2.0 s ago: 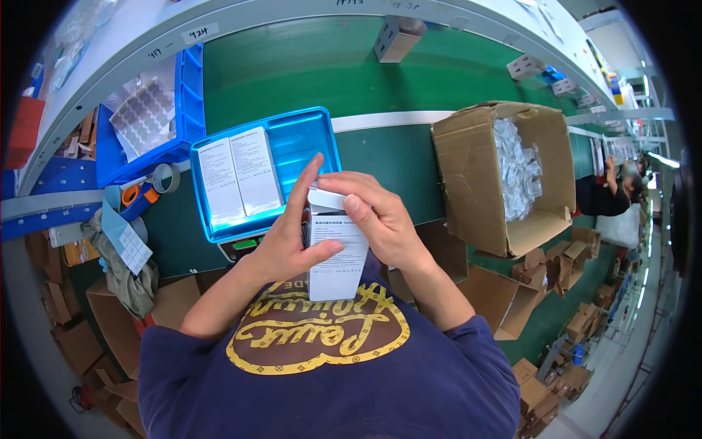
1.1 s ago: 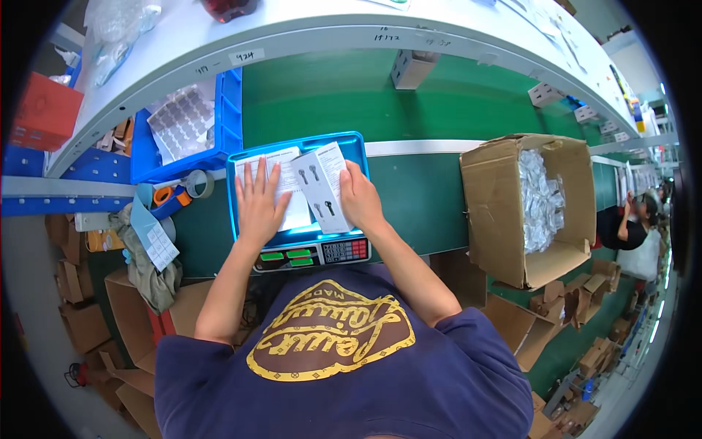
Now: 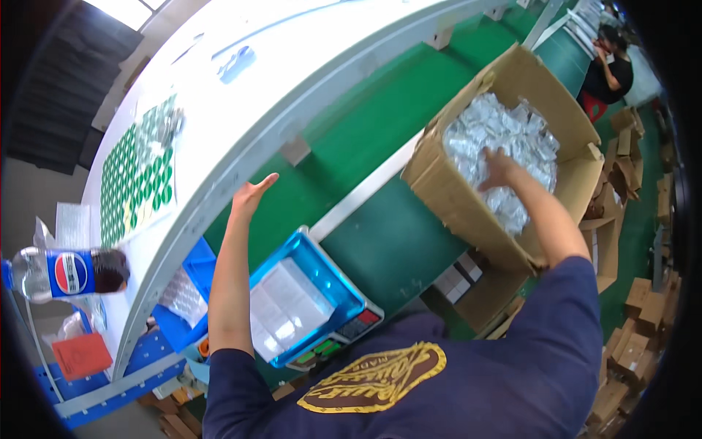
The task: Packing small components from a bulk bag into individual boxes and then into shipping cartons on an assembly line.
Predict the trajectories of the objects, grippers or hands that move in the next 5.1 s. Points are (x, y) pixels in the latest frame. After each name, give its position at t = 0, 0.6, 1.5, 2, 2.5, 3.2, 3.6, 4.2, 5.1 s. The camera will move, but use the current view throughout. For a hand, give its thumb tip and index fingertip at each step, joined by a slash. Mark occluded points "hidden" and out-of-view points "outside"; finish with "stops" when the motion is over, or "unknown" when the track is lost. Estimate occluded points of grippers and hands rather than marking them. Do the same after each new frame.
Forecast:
white product box: (294, 150) (314, 181) (283, 395) (316, 394) (325, 388) (313, 273) (305, 281) stops
white product box: (440, 37) (440, 37) (440, 37) (440, 37) (440, 37) (440, 37) (440, 37) (397, 57) (327, 243)
small clear bag of parts: hidden (491, 198) (302, 374) hidden hidden hidden hidden hidden hidden
small clear bag of parts: hidden hidden hidden hidden hidden hidden hidden (512, 154) (464, 199)
left hand: (273, 174)/(245, 160) (321, 198)/(300, 162) (317, 398)/(275, 356) (325, 372)/(278, 347) (325, 372)/(299, 340) (293, 316)/(275, 295) (289, 247)/(273, 222) (387, 51)/(359, 47) (341, 237)/(296, 183)
right hand: (486, 183)/(488, 152) (489, 202)/(503, 183) (326, 408)/(300, 365) (311, 374)/(317, 360) (323, 367)/(310, 355) (292, 253)/(301, 229) (488, 141)/(490, 115) (523, 168)/(520, 150) (493, 203)/(498, 199)

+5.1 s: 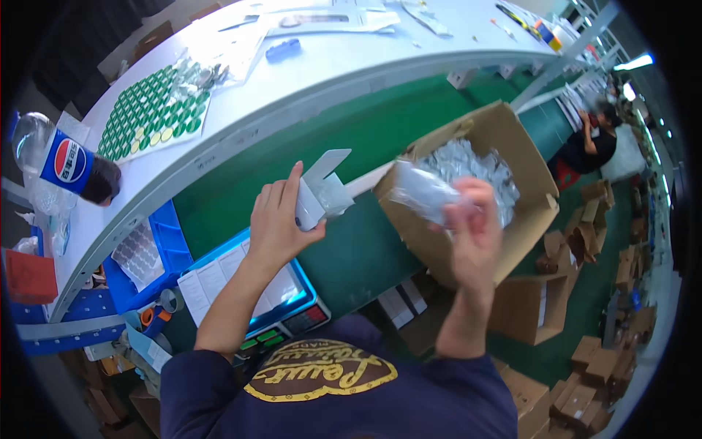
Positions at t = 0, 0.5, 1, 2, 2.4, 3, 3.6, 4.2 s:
white product box: (320, 198) (248, 311) (268, 356) (278, 357) (252, 342) (221, 286) (226, 280) (226, 280)
small clear bag of parts: (428, 194) (280, 274) hidden hidden hidden hidden hidden hidden
left hand: (318, 221)/(296, 162) (286, 292)/(236, 240) (267, 343)/(267, 317) (280, 342)/(267, 312) (234, 317)/(228, 302) (191, 260)/(184, 248) (388, 353)/(386, 337) (319, 368)/(317, 368)
right hand: (450, 200)/(454, 199) (283, 300)/(272, 278) (300, 349)/(282, 311) (293, 348)/(271, 317) (257, 329)/(251, 298) (240, 279)/(246, 264) (407, 365)/(405, 368) (351, 353)/(343, 350)

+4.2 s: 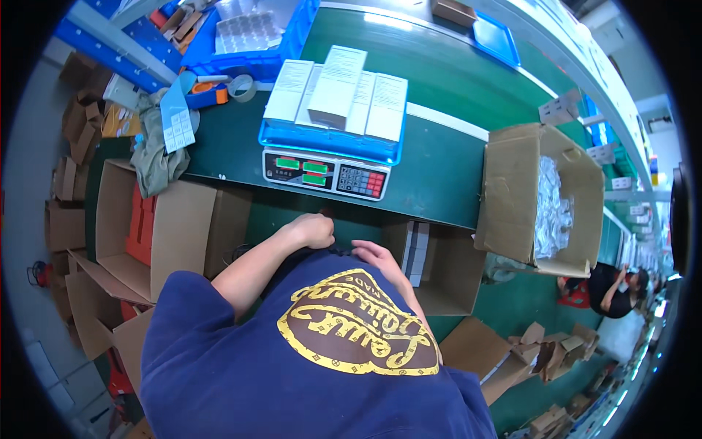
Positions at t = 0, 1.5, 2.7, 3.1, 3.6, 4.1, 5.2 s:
white product box: (287, 90) (287, 90) (283, 104) (372, 205) (446, 274) (441, 245) (422, 241)
white product box: (310, 97) (310, 97) (318, 109) (404, 245) (458, 289) (446, 262) (422, 255)
white product box: (360, 103) (360, 103) (353, 111) (440, 275) (471, 305) (453, 279) (422, 267)
white product box: (386, 108) (388, 109) (392, 129) (441, 308) (467, 312) (438, 292) (418, 279)
white product box: (337, 86) (239, 88) (247, 100) (358, 168) (440, 263) (444, 238) (423, 230)
left hand: (328, 239)/(322, 239) (229, 94)/(229, 81) (245, 111)/(240, 107) (311, 196)/(311, 155) (430, 261)/(427, 245) (427, 214)/(420, 216) (428, 225)/(423, 219)
right hand: (364, 249)/(357, 242) (365, 102)/(386, 79) (390, 118)/(404, 131) (458, 328)/(463, 313) (487, 314)/(484, 315) (467, 294)/(468, 300) (428, 275)/(428, 282)

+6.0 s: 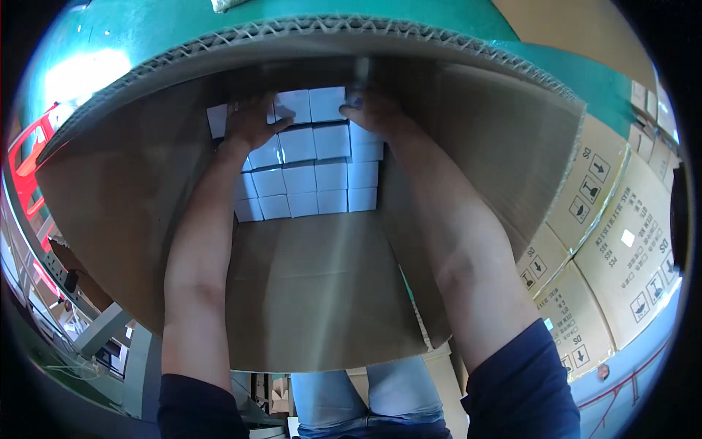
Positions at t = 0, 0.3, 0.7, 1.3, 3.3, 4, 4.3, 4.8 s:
white product box: (293, 106) (295, 110) (298, 114) (298, 121) hidden hidden hidden hidden
white product box: (327, 104) (331, 105) (333, 109) (332, 118) hidden hidden hidden hidden
white product box: (222, 121) (232, 127) (235, 129) (226, 130) hidden hidden hidden hidden
left hand: (285, 121)/(272, 92) (262, 103)/(255, 102) (253, 106)/(248, 99) (296, 116)/(292, 107) outside (91, 399)/(85, 387) (87, 398)/(83, 393) unknown
right hand: (336, 113)/(346, 95) (340, 91)/(355, 93) (341, 106)/(337, 85) (355, 118)/(345, 96) (389, 419)/(385, 406) unknown

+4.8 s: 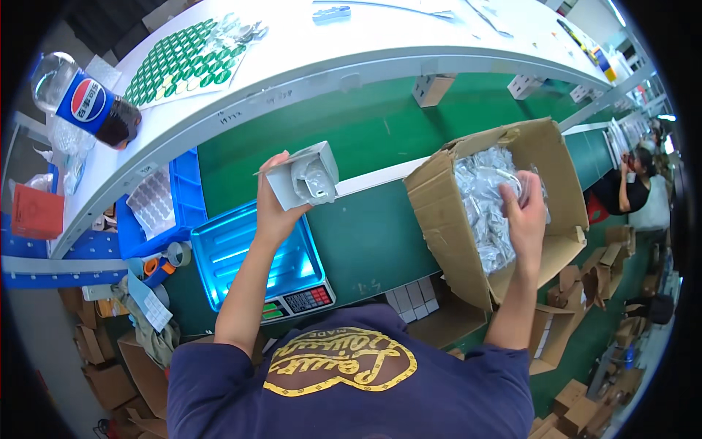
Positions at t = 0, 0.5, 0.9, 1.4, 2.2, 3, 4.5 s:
white product box: (302, 178) (363, 249) (348, 316) (336, 328) (328, 326) (217, 262) (219, 260)
small clear bag of parts: (507, 187) (375, 234) (345, 270) hidden hidden hidden hidden
left hand: (316, 202)/(290, 157) (351, 234)/(319, 195) (348, 302)/(307, 246) (337, 307)/(315, 277) (327, 305)/(315, 277) (204, 230)/(204, 223) (164, 253)/(163, 243)
right hand: (503, 191)/(508, 187) (362, 240)/(380, 217) (355, 322)/(374, 252) (340, 295)/(331, 273) (340, 297)/(327, 274) (489, 210)/(482, 193) (477, 176)/(482, 168)

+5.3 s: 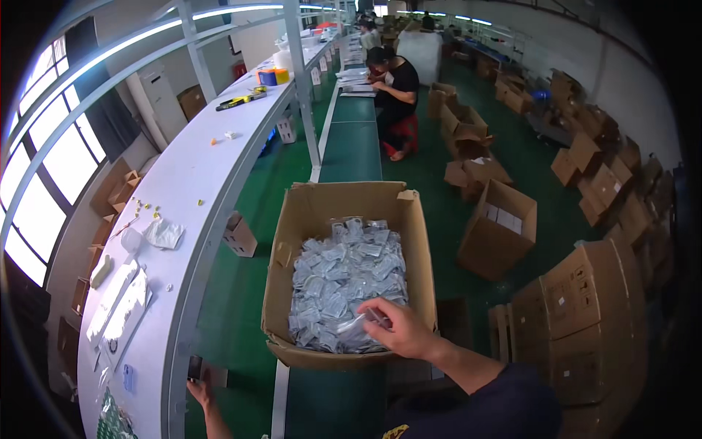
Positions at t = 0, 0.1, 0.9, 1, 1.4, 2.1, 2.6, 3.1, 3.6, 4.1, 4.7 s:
white product box: (206, 373) (205, 374) (277, 438) (281, 437) outside outside outside outside outside outside outside
small clear bag of parts: (360, 325) (344, 336) outside outside outside outside hidden hidden hidden hidden hidden
left hand: (207, 372)/(195, 366) (210, 376)/(197, 370) (302, 438)/outside outside outside outside outside outside outside outside outside
right hand: (363, 329)/(359, 314) (348, 340)/(345, 324) outside outside outside outside outside outside outside outside outside

